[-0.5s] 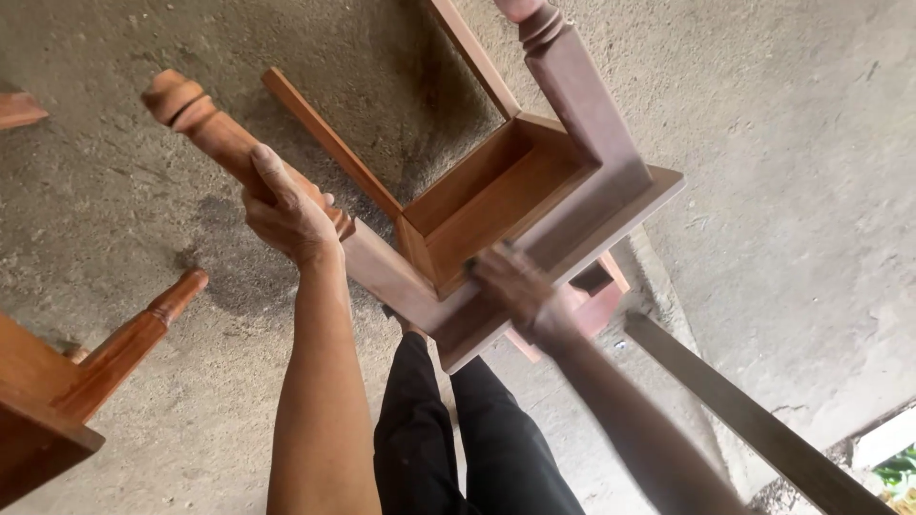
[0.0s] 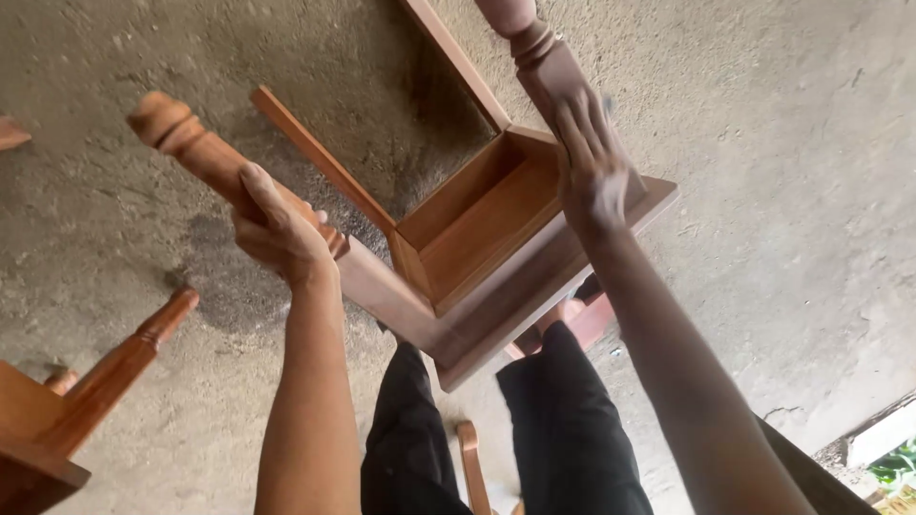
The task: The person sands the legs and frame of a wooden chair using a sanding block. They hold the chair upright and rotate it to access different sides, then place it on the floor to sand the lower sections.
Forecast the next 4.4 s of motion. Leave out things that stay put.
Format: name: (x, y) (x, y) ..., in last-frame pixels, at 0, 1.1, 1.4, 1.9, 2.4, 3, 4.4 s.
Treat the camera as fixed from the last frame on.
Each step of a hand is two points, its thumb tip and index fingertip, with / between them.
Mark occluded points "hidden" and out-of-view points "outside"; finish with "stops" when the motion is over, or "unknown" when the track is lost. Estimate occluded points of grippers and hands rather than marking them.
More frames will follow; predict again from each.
wooden chair with turned legs: (494, 250) (505, 247) (494, 240) (495, 232) (484, 234) (464, 243) (486, 258)
gray sanding block: (587, 122) (522, 46) (575, 121) (521, 37) outside (468, 9) outside
left hand: (250, 173)/(267, 196) (372, 261)/(332, 288) (373, 259)/(331, 289) (371, 252)/(330, 280) (368, 258)/(326, 283) (364, 262)/(323, 288) (588, 75)/(535, 106)
right hand: (566, 120)/(564, 95) (529, 78)/(515, 57) (570, 147)/(559, 127) (513, 60)/(511, 43) outside (478, 33)/(490, 32) outside

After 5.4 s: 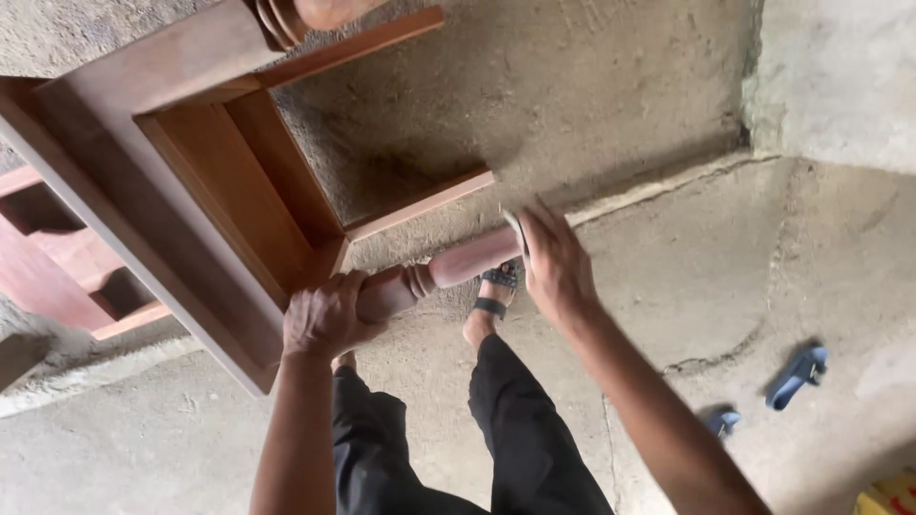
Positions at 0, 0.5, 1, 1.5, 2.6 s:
wooden chair with turned legs: (215, 215) (214, 211) (212, 213) (206, 230) (212, 239)
gray sanding block: (517, 229) (513, 220) (521, 202) (550, 293) (534, 189)
left hand: (383, 323)/(362, 273) (384, 319)/(364, 277) (377, 321)/(361, 279) (457, 330)/(402, 245) (347, 256)/(337, 259)
right hand: (529, 234)/(522, 218) (522, 221)/(521, 199) (530, 207)/(523, 193) (580, 275)/(563, 265) (526, 197)/(540, 196)

